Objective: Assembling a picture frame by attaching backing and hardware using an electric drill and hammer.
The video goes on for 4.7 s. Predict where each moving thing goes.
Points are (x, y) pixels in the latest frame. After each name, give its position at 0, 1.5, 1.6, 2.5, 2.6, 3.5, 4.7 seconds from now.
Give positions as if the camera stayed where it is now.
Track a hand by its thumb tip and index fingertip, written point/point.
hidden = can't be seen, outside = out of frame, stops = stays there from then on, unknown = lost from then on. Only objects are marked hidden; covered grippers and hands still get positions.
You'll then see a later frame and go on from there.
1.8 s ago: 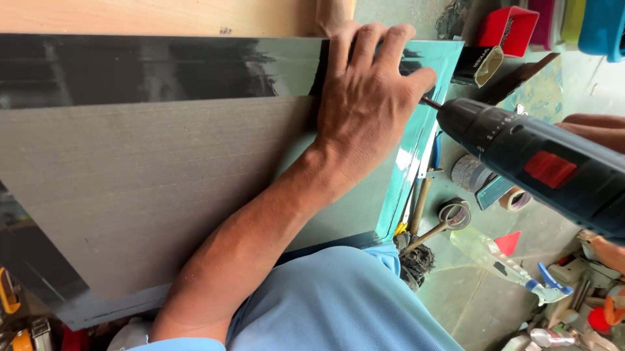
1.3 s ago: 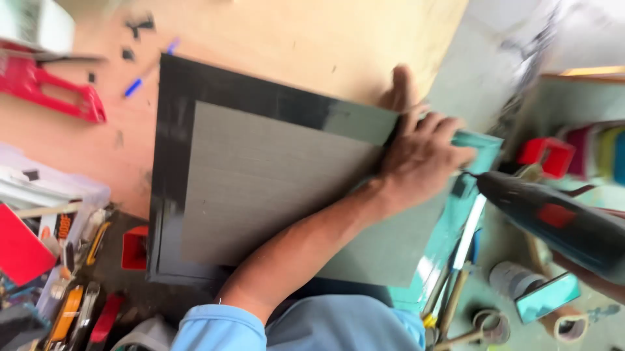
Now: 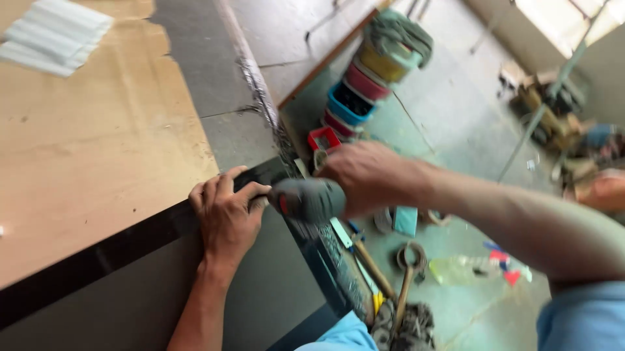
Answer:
black picture frame with grey backing: (186, 292) (192, 283) (194, 278) (160, 307) (164, 306) (181, 293) (160, 288)
cordless electric drill: (311, 200) (284, 190) (293, 200) (293, 141) (289, 145) (296, 147) hidden
small black rubber foot: (262, 199) hidden hidden (214, 200) (216, 199) (224, 191) hidden
left hand: (264, 201)/(266, 189) (254, 194)/(251, 186) (257, 191)/(257, 182) (249, 179)/(244, 175) (250, 178)/(246, 173) (261, 175)/(251, 168) (228, 151)/(212, 151)
right hand: (335, 212)/(329, 195) (315, 194)/(315, 180) (314, 201)/(313, 188) (347, 142)/(336, 130) (334, 153)/(321, 140) (315, 168)/(309, 153) (347, 275)/(340, 251)

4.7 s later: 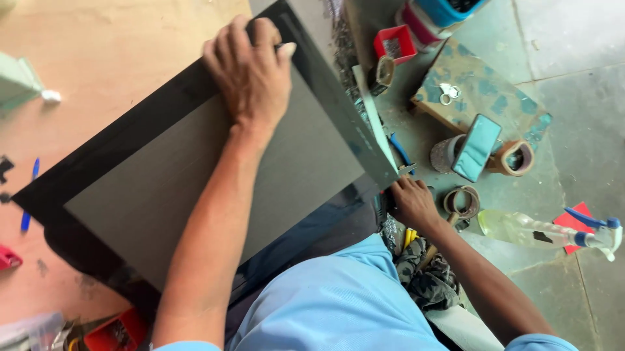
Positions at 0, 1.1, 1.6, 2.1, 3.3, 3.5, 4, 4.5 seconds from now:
black picture frame with grey backing: (210, 180) (212, 187) (165, 161) (182, 126) (194, 108) (196, 107) (187, 118) (215, 106)
left hand: (289, 42)/(271, 39) (278, 51)/(278, 52) (319, 97)/(309, 53) (323, 98)/(303, 45) (247, 42)/(251, 14) (281, 52)/(279, 31) (293, 72)/(292, 49) (297, 65)/(295, 46)
right hand: (391, 208)/(389, 183) (409, 125)/(408, 114) (326, 43)/(326, 45) outside/(461, 7) unknown

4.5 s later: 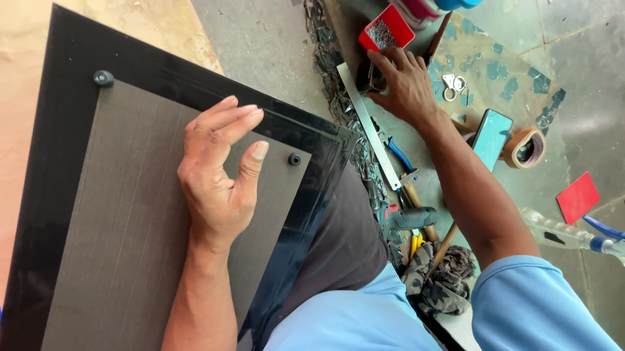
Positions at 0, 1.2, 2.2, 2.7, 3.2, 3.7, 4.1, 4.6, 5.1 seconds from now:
black picture frame with grey backing: (171, 229) (200, 172) (195, 151) (203, 134) (199, 143) (202, 156) (197, 157) (176, 209) (172, 204)
small black rubber foot: (294, 159) (294, 159) (294, 159) (294, 159) (294, 159) (294, 159) (299, 149) (305, 136) (318, 131)
small metal screw: hidden hidden hidden (379, 128) (378, 132) (383, 132) (379, 134) (348, 132) (319, 130)
left hand: (267, 138)/(260, 115) (306, 155)/(297, 111) (319, 169)/(316, 122) (313, 170)/(314, 125) (315, 165)/(317, 134) (309, 160)/(309, 137) (311, 152)/(311, 136) (308, 145)/(302, 125) (319, 134)/(310, 122)
right hand: (371, 96)/(371, 48) (385, 54)/(387, 51) (380, 96)/(384, 100) (382, 129)/(378, 132) (388, 126)/(384, 126) (399, 124)/(391, 122) (396, 132)/(392, 129) (362, 128)/(356, 126) (328, 127)/(326, 122)

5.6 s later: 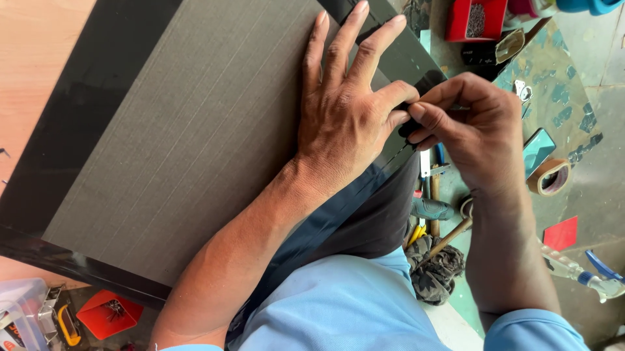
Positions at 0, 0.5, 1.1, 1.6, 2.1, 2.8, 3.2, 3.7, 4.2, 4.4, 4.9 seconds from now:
black picture frame with grey backing: (220, 127) (219, 136) (217, 134) (218, 144) (219, 148) (212, 166) (197, 163) (202, 137) (229, 153) (245, 142) (301, 94)
wooden-handled hammer: (435, 193) (435, 193) (435, 193) (423, 195) (513, 155) (557, 219) (431, 184) (511, 133) (562, 102) (547, 118) (551, 126)
small metal screw: (409, 106) (403, 108) (395, 111) stops
left hand: (408, 111)/(406, 94) (407, 112)/(403, 98) (391, 115)/(395, 98) (379, 119)/(384, 86) (392, 112)/(404, 81) (386, 123)/(393, 62) (389, 125)/(396, 32) (392, 135)/(408, 51) (382, 134)/(397, 79) (392, 143)/(418, 93) (407, 152)/(424, 128)
right hand: (418, 105)/(422, 102) (414, 107)/(419, 109) (443, 164)/(444, 159) (426, 205)/(420, 199) (487, 158)/(494, 146) (514, 184)/(517, 173) (485, 179)/(489, 137) (473, 185)/(468, 152) (519, 122)/(535, 111) (500, 124)/(527, 115) (465, 150)/(487, 141)

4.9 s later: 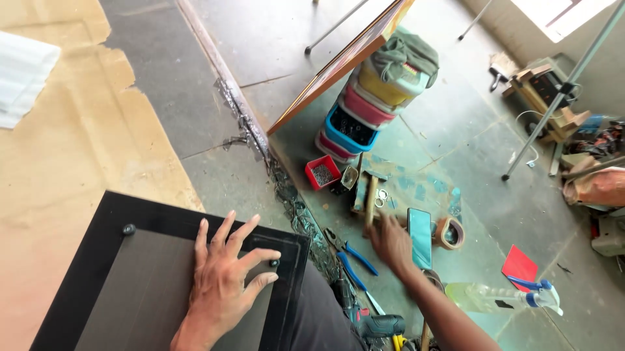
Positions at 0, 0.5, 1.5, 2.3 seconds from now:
black picture frame with grey backing: (176, 292) (190, 279) (184, 275) (152, 336)
cordless electric drill: (373, 324) (361, 319) (379, 262) (354, 260)
wooden-handled hammer: (371, 198) (354, 199) stops
left hand: (278, 278)/(277, 257) (276, 267)/(280, 253) (274, 273)/(279, 257) (275, 252)/(274, 243)
right hand: (369, 229)/(378, 214) (383, 325)/(368, 305) (384, 287)/(392, 254) (394, 280)/(374, 238)

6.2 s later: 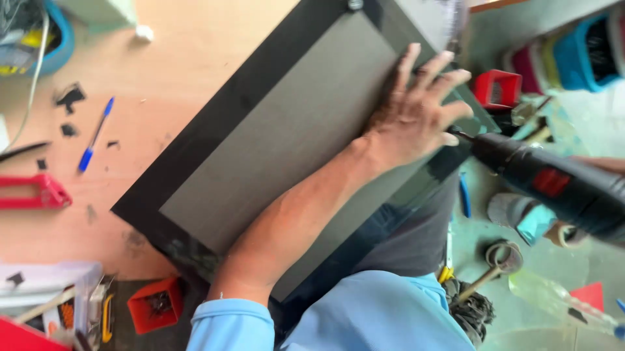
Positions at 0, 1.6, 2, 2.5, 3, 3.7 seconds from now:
black picture frame with grey backing: (308, 156) (325, 247) (267, 184) (271, 181) (317, 206) (317, 202)
steel ruler: hidden hidden (439, 226) (440, 197) (538, 170) (444, 172)
small black rubber foot: (452, 130) hidden (151, 218) stops

